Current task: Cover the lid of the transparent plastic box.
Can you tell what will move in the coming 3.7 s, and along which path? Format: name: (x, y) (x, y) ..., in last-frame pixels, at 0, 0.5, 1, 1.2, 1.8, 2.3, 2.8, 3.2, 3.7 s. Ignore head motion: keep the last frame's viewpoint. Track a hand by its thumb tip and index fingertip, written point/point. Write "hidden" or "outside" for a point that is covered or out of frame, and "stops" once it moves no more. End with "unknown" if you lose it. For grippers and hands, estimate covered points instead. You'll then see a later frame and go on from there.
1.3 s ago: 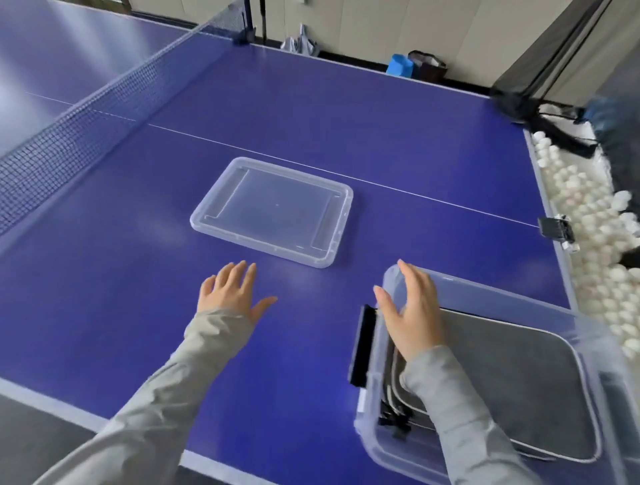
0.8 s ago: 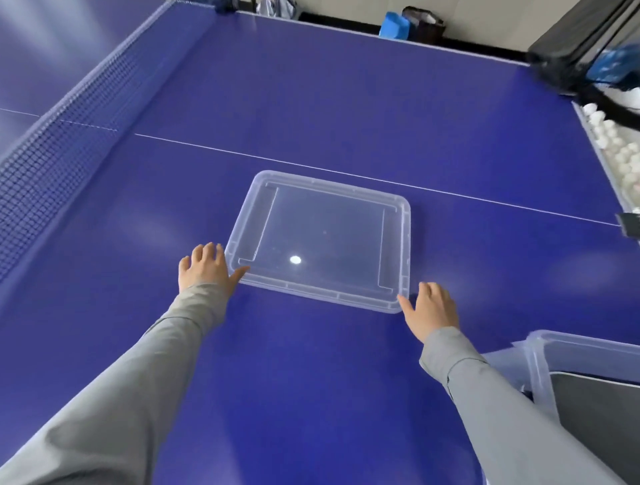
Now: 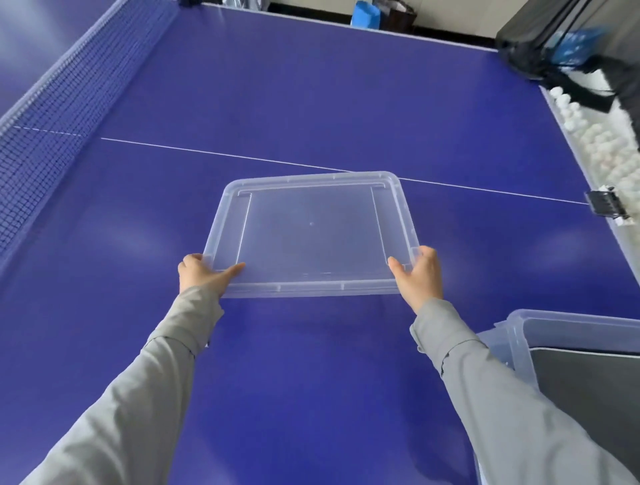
transparent plastic box lid: (311, 233) (449, 266) outside outside outside outside stops
left hand: (242, 264)/(204, 257) (357, 318)/(309, 306) outside/(530, 440) outside/(536, 471) outside/(509, 470) (562, 468)/(523, 460) (576, 482)/(519, 438) (574, 479)/(516, 430) (586, 473)/(513, 417)
right hand: (392, 259)/(416, 249) (581, 314)/(611, 294) outside outside outside outside outside outside outside

